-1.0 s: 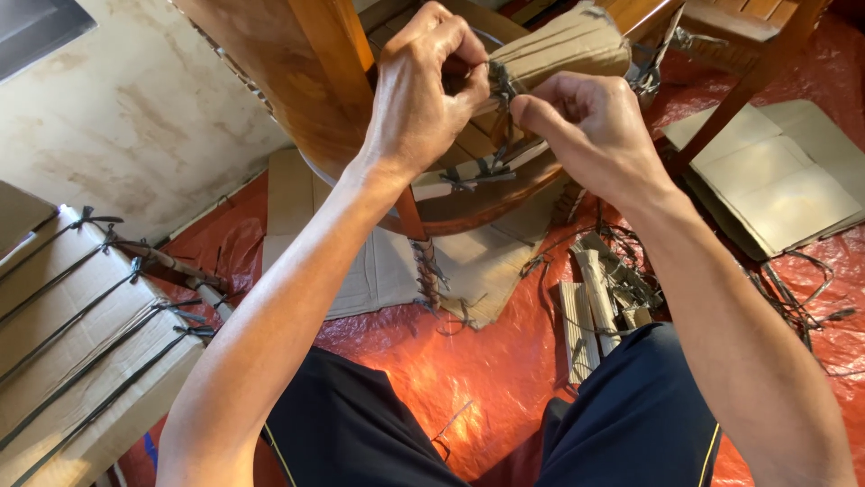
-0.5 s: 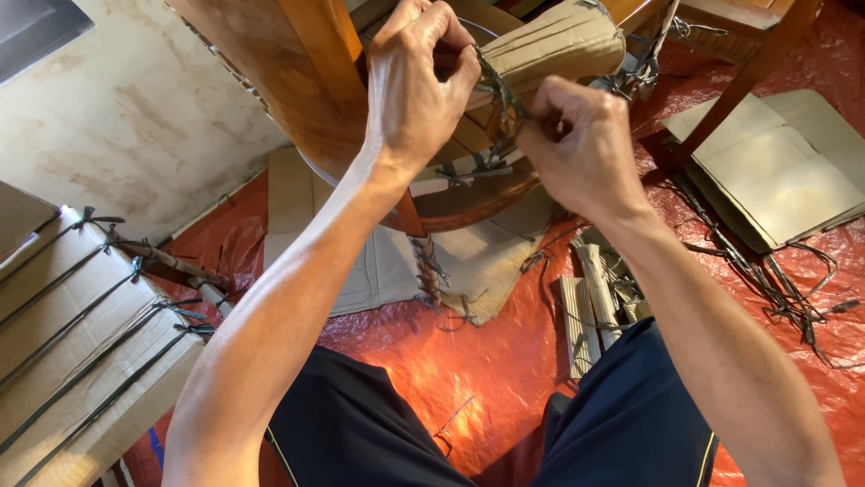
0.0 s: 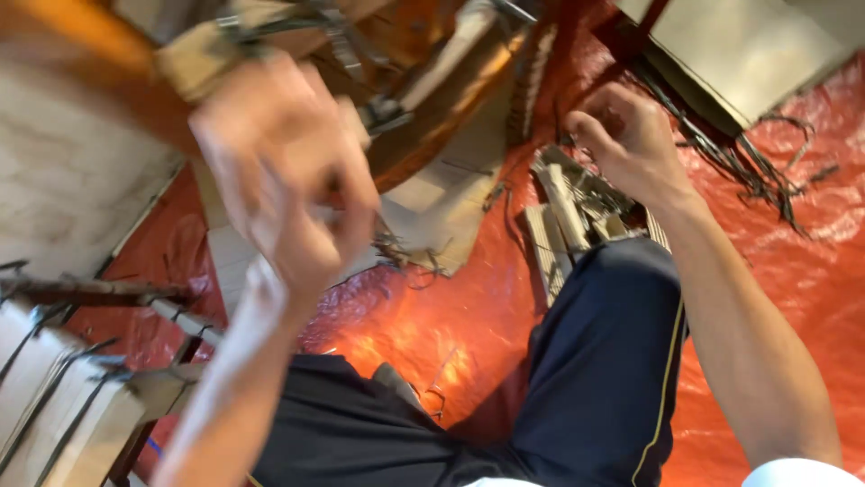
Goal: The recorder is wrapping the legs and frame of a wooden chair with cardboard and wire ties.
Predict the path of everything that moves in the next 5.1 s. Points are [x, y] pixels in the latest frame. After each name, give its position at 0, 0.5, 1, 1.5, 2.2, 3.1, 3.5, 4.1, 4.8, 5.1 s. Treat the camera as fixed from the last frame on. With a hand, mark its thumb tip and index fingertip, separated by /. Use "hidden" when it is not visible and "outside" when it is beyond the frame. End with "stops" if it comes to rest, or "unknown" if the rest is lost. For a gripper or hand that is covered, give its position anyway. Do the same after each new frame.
black plastic tie strip: hidden [594, 172] [610, 125] [528, 68] [513, 57] [422, 64] outside [467, 65] outside outside
left hand: [345, 133]/[333, 100] [465, 260]/[471, 243] [498, 220]/[501, 204] [557, 86]/[582, 86] outside outside outside outside outside outside
right hand: [568, 119]/[574, 121] [591, 201]/[592, 178] [633, 101]/[621, 128] [581, 62]/[569, 70] [515, 74]/[498, 97] [433, 39]/[437, 14] [422, 33]/[410, 19] [482, 53]/[455, 13] outside outside

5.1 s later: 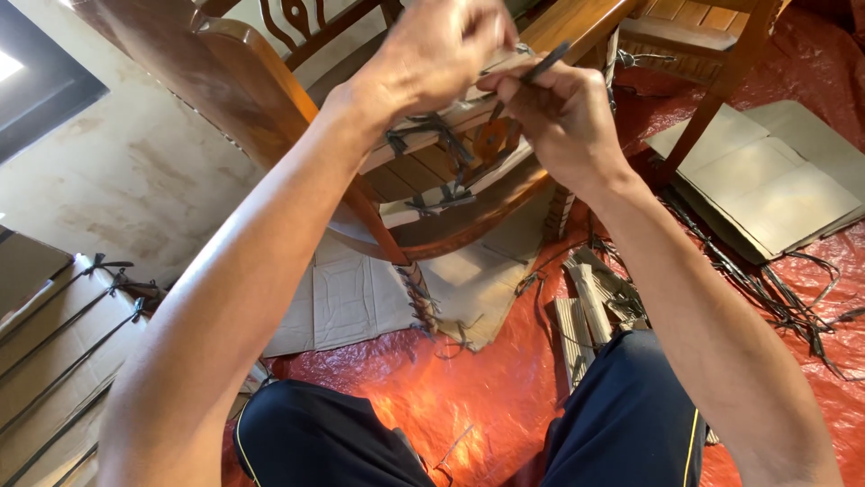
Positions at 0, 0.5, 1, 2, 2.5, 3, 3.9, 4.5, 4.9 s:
black plastic tie strip: [527, 74] [505, 73] [487, 86] [511, 53] [518, 49] [497, 71] [493, 74] [481, 85] [484, 78]
left hand: [499, 18]/[497, 45] [523, 48]/[507, 76] [466, 3]/[467, 13] [517, 49]/[505, 42] [518, 66]/[517, 41] [493, 75]/[491, 54] [488, 73]/[478, 52] [486, 102]/[455, 81] [470, 94]/[466, 81]
right hand: [503, 87]/[487, 84] [503, 79]/[521, 74] [514, 134]/[518, 135] [503, 57]/[504, 65] [508, 76]/[494, 66] [508, 52]/[499, 65] [504, 81]/[502, 71] [497, 79]/[491, 95] [484, 64]/[486, 82]

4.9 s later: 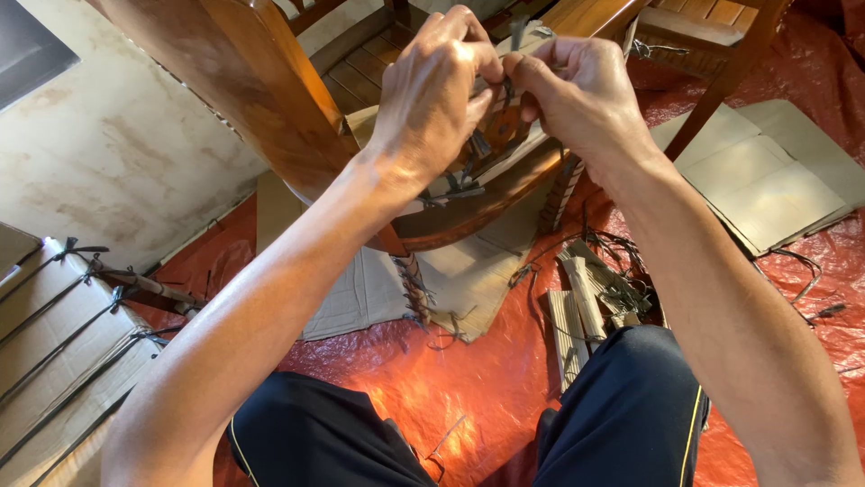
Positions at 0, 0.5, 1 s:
black plastic tie strip: [510, 74] [519, 78] [519, 91]
left hand: [493, 90]/[491, 76] [494, 112]/[480, 99] [494, 90]/[485, 77]
right hand: [511, 60]/[510, 78] [540, 43]/[552, 60] [579, 103]/[580, 116]

